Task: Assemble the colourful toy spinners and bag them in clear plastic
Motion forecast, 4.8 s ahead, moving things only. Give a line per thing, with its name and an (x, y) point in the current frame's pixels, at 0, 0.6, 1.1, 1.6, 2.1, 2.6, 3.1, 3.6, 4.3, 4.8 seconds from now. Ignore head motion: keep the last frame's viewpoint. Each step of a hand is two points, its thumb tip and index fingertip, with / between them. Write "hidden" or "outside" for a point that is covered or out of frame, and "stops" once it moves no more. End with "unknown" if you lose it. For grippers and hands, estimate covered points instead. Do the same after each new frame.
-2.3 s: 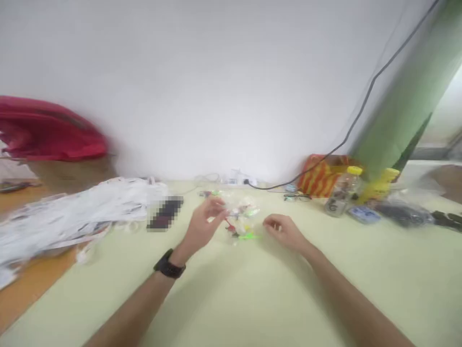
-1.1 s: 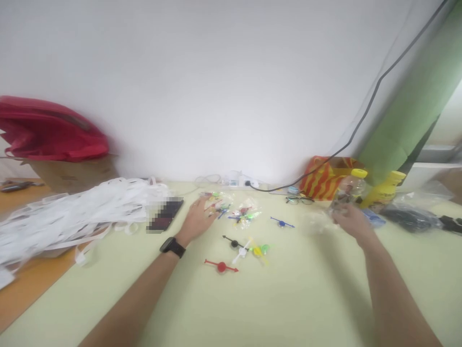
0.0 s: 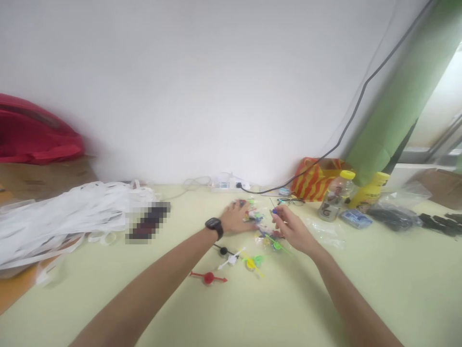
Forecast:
black spinner arrow: (223, 251) (224, 252) (210, 225) (207, 207) (207, 203) (206, 202) (207, 217) stops
blue spinner arrow: (276, 211) (275, 215) (266, 209) (229, 216) (228, 217) (228, 219) (220, 210) (211, 202) (208, 206) (208, 211)
clear bag of spinners: (269, 239) (327, 259) stops
clear bag of spinners: (256, 220) (301, 223) stops
clear plastic spinner bag: (249, 204) (269, 206) stops
left hand: (258, 230)/(250, 203) (225, 261)/(232, 255) (214, 230)/(213, 228) (209, 206)/(212, 206) (208, 206)/(209, 201) (208, 206)/(209, 202) (204, 213)/(200, 215) (211, 208)/(213, 199) (210, 211)/(213, 209) (212, 217)/(212, 217)
right hand: (274, 216)/(274, 216) (271, 217)/(271, 215) (267, 217)/(266, 212) (230, 221)/(231, 219) (210, 206)/(207, 204) (210, 204)/(209, 202) (217, 217)/(216, 211) (213, 207)/(214, 206) (210, 210)/(210, 209) (209, 217)/(211, 216)

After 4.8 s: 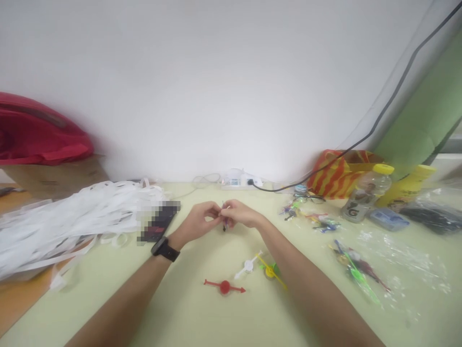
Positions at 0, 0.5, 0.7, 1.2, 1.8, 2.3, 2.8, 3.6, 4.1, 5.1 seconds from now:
blue spinner arrow: (222, 212) (228, 216) (234, 216) stops
white spinner arrow: (248, 266) (248, 266) (248, 266) (248, 251) (221, 205) (233, 223) stops
yellow spinner arrow: (270, 272) (270, 272) (270, 272) (270, 272) (270, 272) (270, 272) (263, 271) (229, 227) (211, 202) (216, 207)
white spinner disc: hidden hidden hidden hidden hidden (208, 226) (201, 218) stops
left hand: (224, 218)/(225, 217) (219, 213)/(215, 214) (216, 215)/(215, 213) (215, 213)/(215, 210) (223, 211)/(224, 208) (209, 227)/(209, 228) (204, 213)/(203, 214) (204, 216)/(202, 215) (218, 212)/(219, 203) (219, 209)/(219, 206)
right hand: (221, 218)/(224, 216) (234, 224)/(234, 215) (242, 251)/(241, 235) (253, 255)/(250, 250) (221, 207)/(224, 205) (240, 225)/(238, 221) (272, 285)/(281, 285) (240, 235)/(230, 234) (214, 206)/(216, 199) (218, 208)/(216, 204)

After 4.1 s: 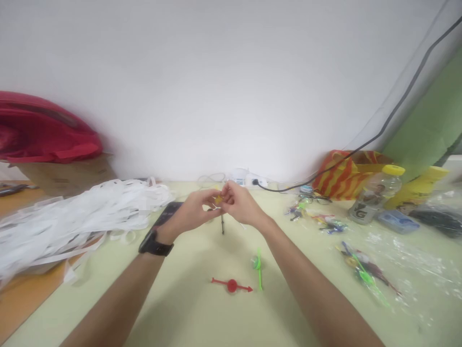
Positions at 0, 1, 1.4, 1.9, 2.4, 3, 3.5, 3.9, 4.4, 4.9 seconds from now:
yellow spinner arrow: (218, 200) (223, 205) (228, 206) (237, 229) stops
green spinner arrow: (259, 266) (259, 266) (259, 266) (259, 266) (259, 270) (261, 252) (234, 207) (228, 210) (231, 214) (243, 228)
green spinner disc: hidden hidden hidden hidden hidden hidden hidden hidden (218, 220) (206, 224)
left hand: (225, 211)/(226, 202) (226, 208)/(226, 205) (226, 212)/(226, 214) (216, 223)/(215, 220) (217, 211)/(214, 208) (261, 257)/(262, 262) (232, 211)/(236, 208) (226, 213)/(230, 211) (217, 225)/(216, 223) (205, 224)/(200, 222)
right hand: (221, 204)/(223, 198) (225, 207)/(223, 202) (224, 211)/(225, 208) (243, 232)/(240, 231) (263, 260)/(256, 254) (262, 238)/(255, 238) (232, 205)/(230, 204) (227, 210)/(227, 211) (228, 220)/(229, 219) (238, 299)/(240, 283)

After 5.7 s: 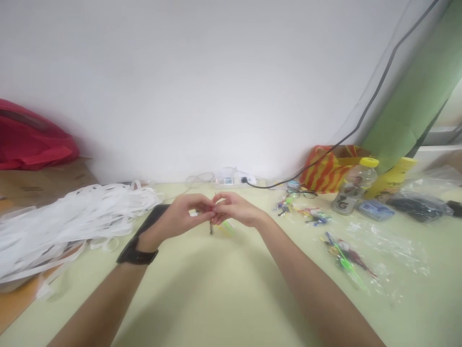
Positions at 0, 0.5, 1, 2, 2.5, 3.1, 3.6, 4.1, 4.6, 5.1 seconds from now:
red spinner arrow: (215, 207) (221, 222) (216, 225) hidden hidden hidden hidden hidden hidden hidden
clear plastic spinner bag: (285, 204) (285, 204) (285, 204) (285, 204) (285, 204) (285, 204) (285, 204) (285, 205) (256, 215) (249, 200)
left hand: (217, 214)/(217, 213) (206, 228)/(205, 227) (198, 230)/(199, 221) (206, 214)/(211, 205) (204, 212)/(209, 206) (200, 208)/(206, 203) (204, 214)/(205, 204) (213, 211)/(214, 197) (263, 224)/(255, 205) (244, 195)/(241, 176)
right hand: (210, 212)/(213, 208) (215, 222)/(215, 219) (213, 222)/(221, 217) (199, 242)/(203, 213) (198, 237)/(203, 214) (200, 233)/(203, 218) (202, 229)/(202, 217) (283, 192)/(284, 192) (259, 212)/(261, 206) (259, 195)/(257, 207)

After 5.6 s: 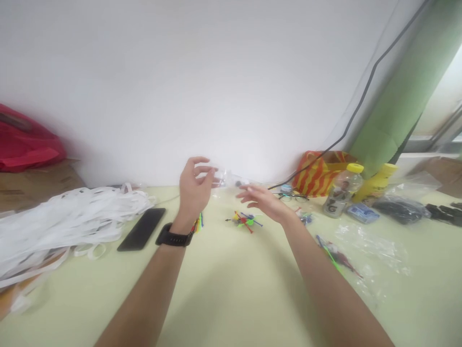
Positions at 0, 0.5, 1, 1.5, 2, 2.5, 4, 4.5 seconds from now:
clear plastic spinner bag: (228, 180) (273, 188) hidden hidden hidden hidden hidden hidden
black spinner arrow: (235, 220) (235, 220) (237, 216) (216, 195) (214, 200) (214, 205) (220, 216) (220, 216)
red spinner arrow: (244, 221) (244, 221) (244, 221) hidden hidden hidden (225, 191) (219, 194)
left hand: (218, 169)/(210, 162) (227, 194)/(228, 188) (241, 221)/(246, 214) (220, 192)/(220, 196) (218, 199)/(217, 200) (216, 204)/(216, 205) (219, 202)/(221, 190) (220, 195)/(222, 193)
right hand: (248, 190)/(241, 189) (273, 175)/(277, 177) (245, 193)/(240, 193) (227, 202)/(219, 190) (216, 202)/(216, 199) (215, 204)/(215, 205) (227, 190)/(226, 198) (218, 194)/(218, 197)

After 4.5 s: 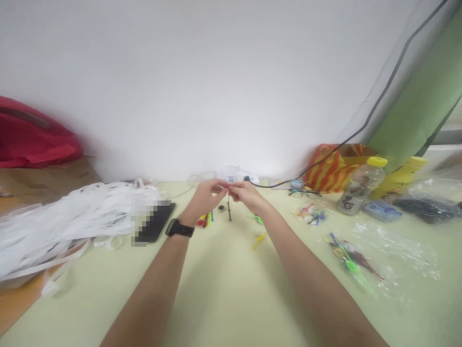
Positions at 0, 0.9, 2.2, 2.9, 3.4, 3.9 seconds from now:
red spinner arrow: (230, 188) (234, 204) (239, 213) stops
white spinner arrow: hidden hidden (259, 191) (225, 198) (234, 206) (237, 210)
red spinner disc: hidden (221, 199) (228, 207) stops
left hand: (229, 190)/(231, 187) (228, 204)/(227, 203) (225, 192)/(226, 190) (232, 206)/(227, 204) (229, 217)/(225, 214) (224, 219)/(220, 217)
right hand: (227, 188)/(227, 192) (233, 209)/(233, 204) (260, 201)/(257, 199) (227, 202)/(227, 203) (234, 205)/(236, 208) (248, 199)/(245, 197)

